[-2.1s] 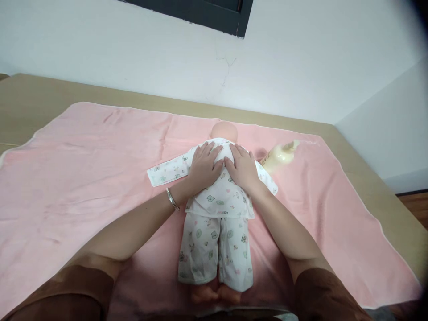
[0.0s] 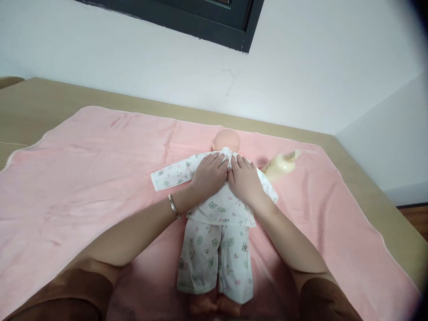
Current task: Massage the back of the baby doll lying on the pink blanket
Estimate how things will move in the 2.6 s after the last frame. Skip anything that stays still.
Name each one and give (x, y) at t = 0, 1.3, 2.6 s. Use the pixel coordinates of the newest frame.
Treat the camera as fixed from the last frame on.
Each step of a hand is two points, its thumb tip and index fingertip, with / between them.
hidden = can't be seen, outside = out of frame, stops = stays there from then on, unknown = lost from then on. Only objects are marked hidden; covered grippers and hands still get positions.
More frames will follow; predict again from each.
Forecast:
left hand: (226, 169)/(230, 162) (218, 164)/(219, 150) (274, 150)/(285, 154)
right hand: (230, 171)/(231, 158) (223, 172)/(224, 156) (304, 168)/(309, 149)

